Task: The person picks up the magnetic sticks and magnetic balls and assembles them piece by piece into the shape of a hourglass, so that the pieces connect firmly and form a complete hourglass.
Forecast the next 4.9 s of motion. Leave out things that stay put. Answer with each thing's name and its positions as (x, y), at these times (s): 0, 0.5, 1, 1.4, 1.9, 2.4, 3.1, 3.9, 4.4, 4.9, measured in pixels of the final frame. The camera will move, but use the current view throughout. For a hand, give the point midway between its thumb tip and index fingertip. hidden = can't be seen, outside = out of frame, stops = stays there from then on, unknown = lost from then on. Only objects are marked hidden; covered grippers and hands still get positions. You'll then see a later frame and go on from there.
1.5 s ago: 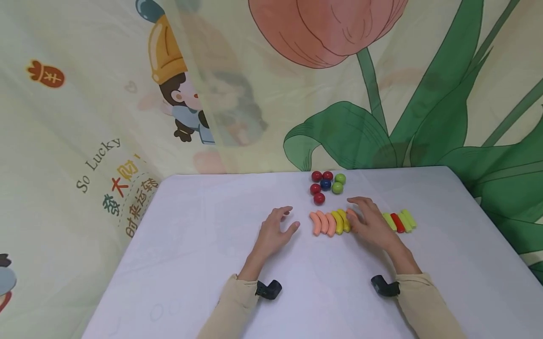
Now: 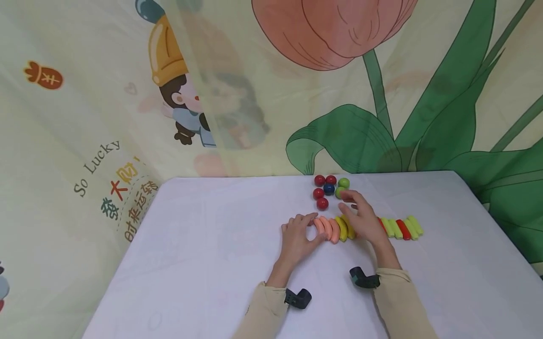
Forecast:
pink curved magnetic stick: (320, 227) (319, 226) (312, 226) (307, 224) (298, 223) (290, 221) (277, 228) (280, 233) stops
left hand: (321, 224) (319, 224) (313, 224) (310, 220) (303, 221) (291, 220) (279, 220) (282, 225) stops
right hand: (339, 198) (334, 199) (332, 200) (330, 201) (327, 203) (325, 203) stops

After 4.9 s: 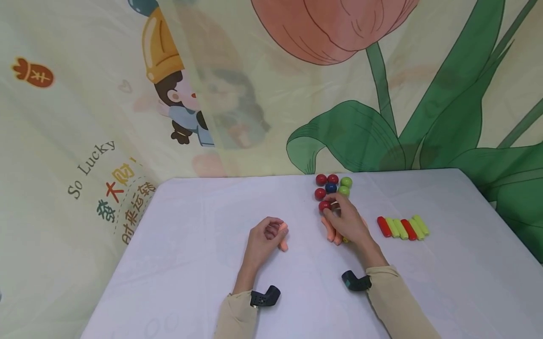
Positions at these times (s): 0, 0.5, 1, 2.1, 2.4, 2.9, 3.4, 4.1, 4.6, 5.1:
pink curved magnetic stick: (283, 237) (282, 237) (282, 237) (283, 237) (283, 238) (284, 239) (288, 248) stops
red magnetic ball: (324, 207) (320, 207) (315, 209) (300, 218) (298, 220) (295, 224) (292, 227) stops
right hand: (324, 205) (319, 206) (314, 207) (298, 218) (297, 220) (294, 223) (291, 226) (295, 228) (308, 218) (319, 217)

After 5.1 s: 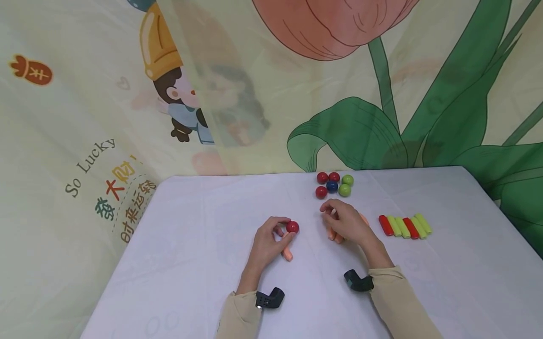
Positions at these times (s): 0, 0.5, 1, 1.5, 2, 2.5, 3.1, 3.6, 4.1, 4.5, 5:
pink curved magnetic stick: (330, 231) (330, 231) (329, 228) (328, 223) (327, 220) (323, 219) (329, 219) (325, 226) (319, 228) (317, 232) (314, 231)
right hand: (320, 216) (323, 217) (324, 221) (323, 221) (321, 219) (317, 219) (322, 220) (319, 226) (313, 229) (311, 232) (314, 228)

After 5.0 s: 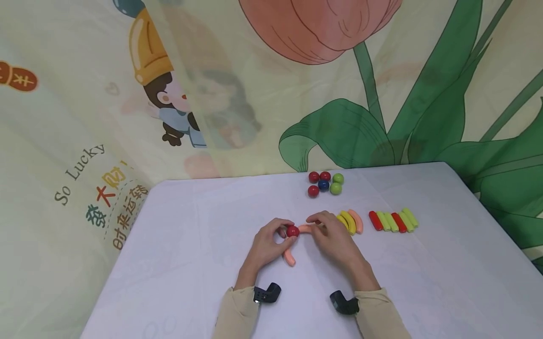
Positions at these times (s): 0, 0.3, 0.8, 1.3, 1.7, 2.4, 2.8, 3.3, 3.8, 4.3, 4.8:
red magnetic ball: (293, 232) (290, 230) (285, 226) stops
pink curved magnetic stick: (308, 229) (308, 226) (301, 220) (297, 218) stops
red magnetic ball: (313, 191) (313, 191) (313, 191) (313, 191) (313, 191) (312, 192) (316, 200) (316, 208) (315, 211) (315, 214) (315, 219)
left hand: (293, 232) (291, 230) (287, 226) stops
right hand: (307, 226) (315, 220) (320, 216) (319, 209) (318, 207) (311, 196) (313, 200) (311, 209) (311, 212) (311, 215) (311, 220)

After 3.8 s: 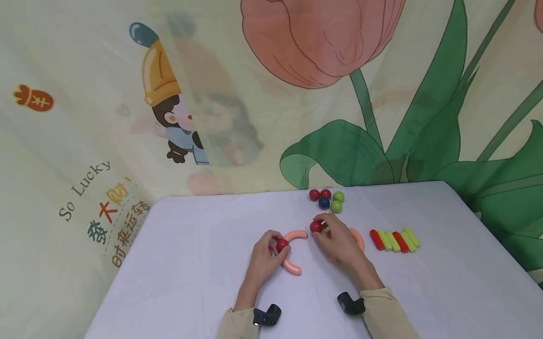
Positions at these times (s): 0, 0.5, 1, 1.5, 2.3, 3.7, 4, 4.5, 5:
red magnetic ball: (316, 227) (315, 230) (315, 235) (315, 236) (312, 235) (305, 230) stops
left hand: (284, 245) (283, 243) (285, 241) (292, 234) (291, 234) (287, 232) stops
right hand: (312, 229) (312, 232) (311, 236) (312, 237) (310, 237) (327, 240) stops

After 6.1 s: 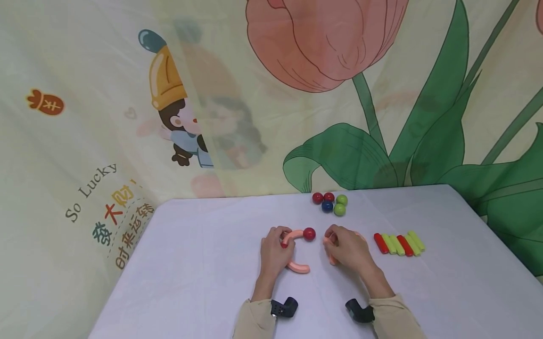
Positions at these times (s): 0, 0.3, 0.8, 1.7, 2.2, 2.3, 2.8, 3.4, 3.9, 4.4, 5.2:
pink curved magnetic stick: (331, 250) (328, 249) (326, 248) (321, 249) stops
green magnetic ball: (339, 209) (339, 209) (339, 209) (339, 209) (339, 209) (339, 209) (339, 209) (339, 209) (338, 210) (339, 210) (346, 221)
right hand: (323, 242) (321, 243) (319, 242) (319, 247) (318, 248) (317, 248) (319, 241) (324, 229) (333, 215) (337, 215) (344, 220)

